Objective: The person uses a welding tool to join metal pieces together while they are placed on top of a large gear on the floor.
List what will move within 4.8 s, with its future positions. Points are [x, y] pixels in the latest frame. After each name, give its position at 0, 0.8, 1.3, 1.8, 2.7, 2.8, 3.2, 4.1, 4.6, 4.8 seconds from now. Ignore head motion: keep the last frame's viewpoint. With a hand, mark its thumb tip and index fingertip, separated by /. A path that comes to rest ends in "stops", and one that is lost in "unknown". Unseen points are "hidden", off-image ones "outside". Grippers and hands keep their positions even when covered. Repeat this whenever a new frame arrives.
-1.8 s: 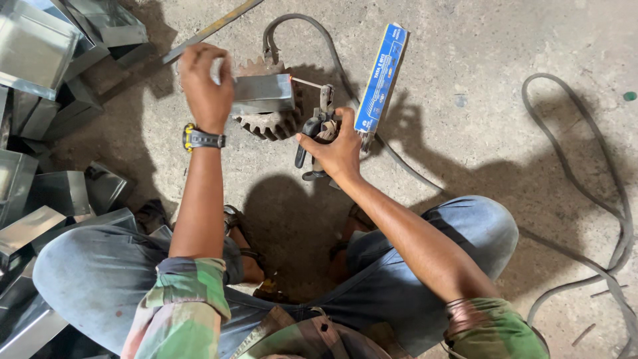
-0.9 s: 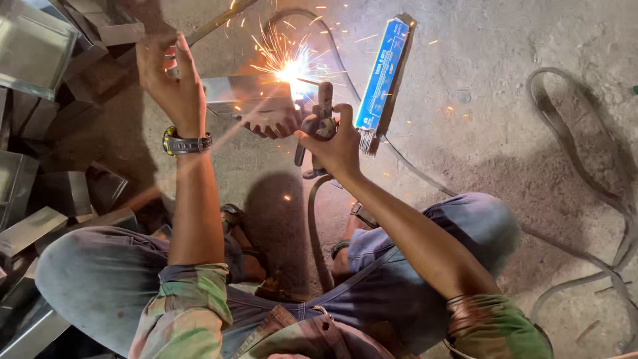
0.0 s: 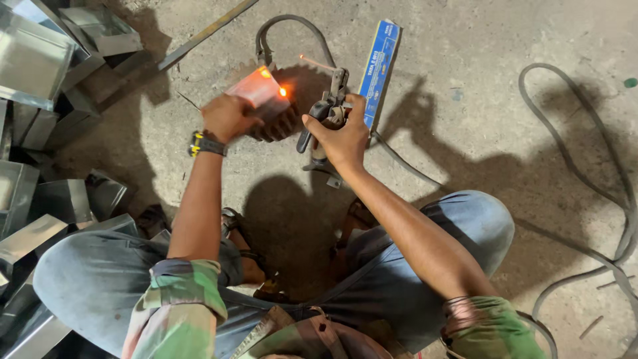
welding electrode holder: [329, 113] [314, 124] [310, 125] [307, 121] [313, 116] [313, 119] [322, 117] [313, 128] stops
small sheet-metal box: [259, 96] [235, 83] [230, 77] [230, 77] [226, 81] [227, 81] [234, 89] [252, 96] [240, 94] [240, 94]
left hand: [259, 127]/[251, 113] [232, 78]/[232, 78] [194, 89]/[189, 94] [165, 95]/[155, 92] [204, 79]/[209, 88] [210, 76]/[210, 80] [228, 73]/[223, 79] [241, 93]/[239, 78] [225, 73]/[224, 58] [208, 64]/[199, 45]
right hand: [306, 119]/[343, 101] [294, 133]/[328, 108] [290, 136]/[320, 109] [288, 132]/[315, 106] [297, 126]/[324, 99] [296, 129]/[325, 103] [301, 126]/[337, 106] [293, 138]/[324, 112] [292, 139]/[323, 114] [288, 137]/[317, 113]

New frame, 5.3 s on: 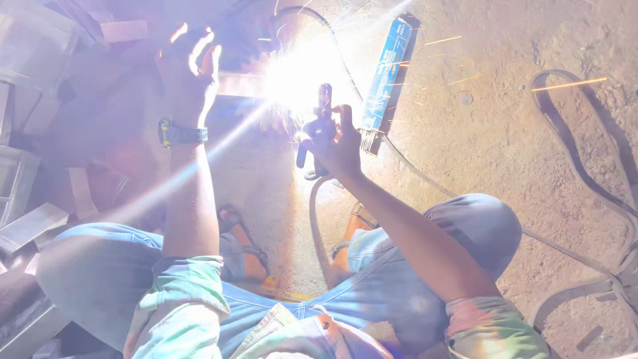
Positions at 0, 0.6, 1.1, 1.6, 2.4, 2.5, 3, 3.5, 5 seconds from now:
welding electrode holder: [320, 129] [349, 101] [369, 89] [381, 88] [381, 88] [379, 92] [375, 89] [368, 57] [416, 102]
small sheet-metal box: [251, 88] [251, 88] [264, 127] hidden hidden hidden hidden hidden hidden
long sheet-metal box: [32, 45] [32, 45] [32, 45] [32, 45] [32, 45] [32, 45] [32, 45] [32, 45] [31, 64]
left hand: [215, 49]/[205, 33] [243, 76]/[232, 50] [248, 130]/[252, 120] unknown
right hand: [299, 136]/[325, 112] [330, 99]/[366, 87] [349, 85]/[386, 80] [368, 78]/[403, 76] [383, 69]/[395, 68] [379, 74]/[393, 68] [378, 74]/[383, 71] [374, 75]/[371, 49] [422, 82]/[412, 87]

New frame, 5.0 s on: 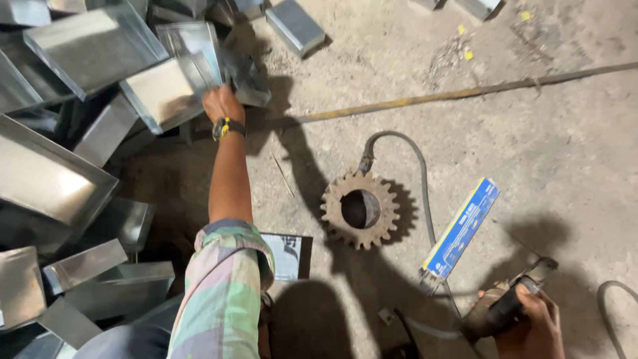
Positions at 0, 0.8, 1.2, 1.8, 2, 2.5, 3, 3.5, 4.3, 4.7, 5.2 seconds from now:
welding electrode holder: [508, 302] [468, 292] [446, 329] [401, 295] [397, 296] [394, 280] [390, 278] [389, 280] [377, 279] stops
long sheet-metal box: [167, 93] [258, 194] [257, 195] [266, 164] [319, 184] [315, 196] [314, 185] [338, 192] [348, 204] stops
left hand: [227, 91]/[229, 89] [274, 198]/[266, 179] [235, 185]/[235, 173] [234, 163]/[235, 156] [298, 163]/[307, 158] [300, 185]/[324, 164] [308, 167]/[336, 156] [340, 182]/[355, 172] [281, 164]/[275, 151] [277, 163]/[271, 149] [274, 161]/[268, 146]
right hand: [524, 289]/[507, 282] [481, 281]/[500, 276] [463, 316]/[465, 308] [394, 290]/[418, 274] [387, 293]/[417, 277] [374, 281]/[416, 266] [367, 281]/[410, 266] [365, 283]/[411, 268] [352, 283]/[398, 269] [354, 283]/[399, 269] [354, 281]/[394, 266]

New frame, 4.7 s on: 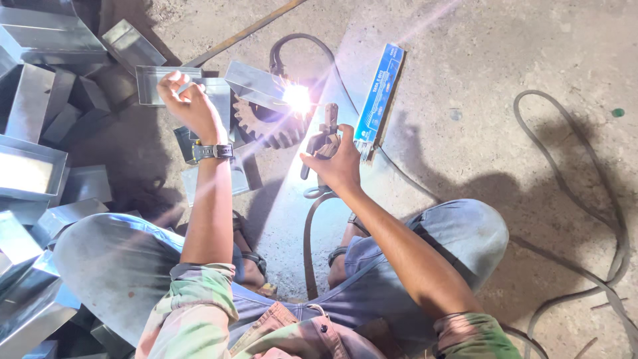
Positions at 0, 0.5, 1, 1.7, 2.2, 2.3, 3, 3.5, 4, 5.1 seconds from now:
long sheet-metal box: [263, 88] [263, 88] [262, 98] [257, 108] stops
left hand: [194, 87]/[180, 75] [194, 90]/[180, 77] [235, 87]/[225, 90] [271, 91]/[273, 88] [241, 70]/[242, 65] [230, 60]/[230, 57] [211, 54]/[211, 50] [230, 64]/[228, 60] [250, 104]/[254, 79] [201, 76]/[209, 49]
right hand: [303, 156]/[337, 130] [302, 154]/[333, 129] [313, 148]/[349, 123] [303, 154]/[339, 127] [299, 157]/[335, 127] [299, 157]/[336, 128] [297, 160]/[327, 133] [299, 155]/[330, 128] [300, 156]/[329, 128] [298, 155]/[328, 118]

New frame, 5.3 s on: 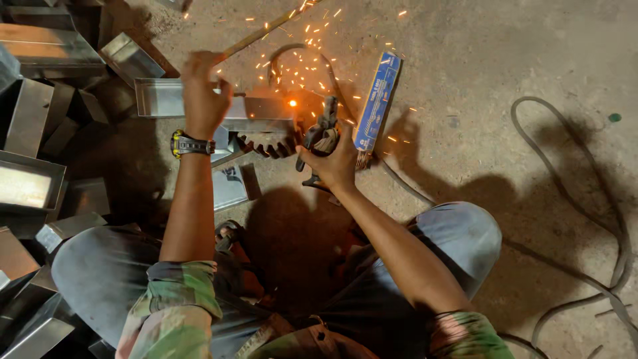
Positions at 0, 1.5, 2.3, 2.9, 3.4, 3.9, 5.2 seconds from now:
long sheet-metal box: [255, 114] [257, 103] [254, 95] [254, 95] [254, 95] [255, 97] [259, 110]
left hand: [225, 85]/[225, 60] [256, 99]/[256, 99] [213, 95]/[201, 97] [206, 88]/[192, 90] [207, 93]/[194, 94] [221, 93]/[215, 99] [278, 97]/[278, 95]
right hand: [299, 148]/[331, 127] [301, 150]/[340, 124] [299, 150]/[331, 122] [314, 138]/[322, 120] [296, 150]/[322, 123] [303, 145]/[333, 122] [300, 151]/[335, 128]

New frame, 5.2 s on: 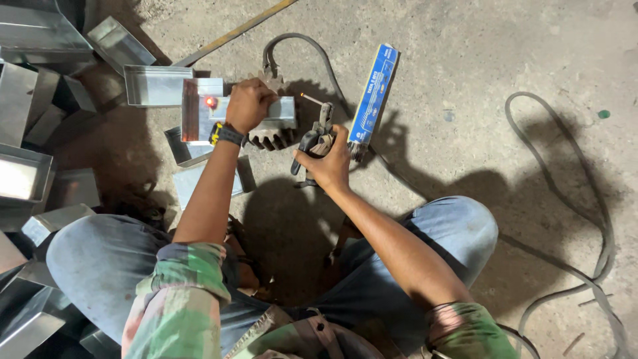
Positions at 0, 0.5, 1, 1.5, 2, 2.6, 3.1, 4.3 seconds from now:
welding electrode holder: [317, 141] [311, 145] [308, 146] [309, 148] [322, 130] [336, 129] [341, 127] [332, 137]
long sheet-metal box: [254, 111] [253, 117] [253, 117] [253, 117] [253, 117] [259, 135] hidden hidden
left hand: [273, 97]/[273, 95] [194, 51]/[199, 53] [152, 58]/[163, 58] [151, 60]/[163, 60] [217, 65]/[210, 58] [249, 141]/[249, 129] outside [219, 178]/[187, 163]
right hand: [297, 152]/[332, 128] [291, 158]/[324, 130] [289, 158]/[316, 132] [288, 157]/[319, 134] [299, 139]/[335, 118] [314, 127]/[350, 118] [320, 127]/[356, 120] [313, 131]/[348, 122]

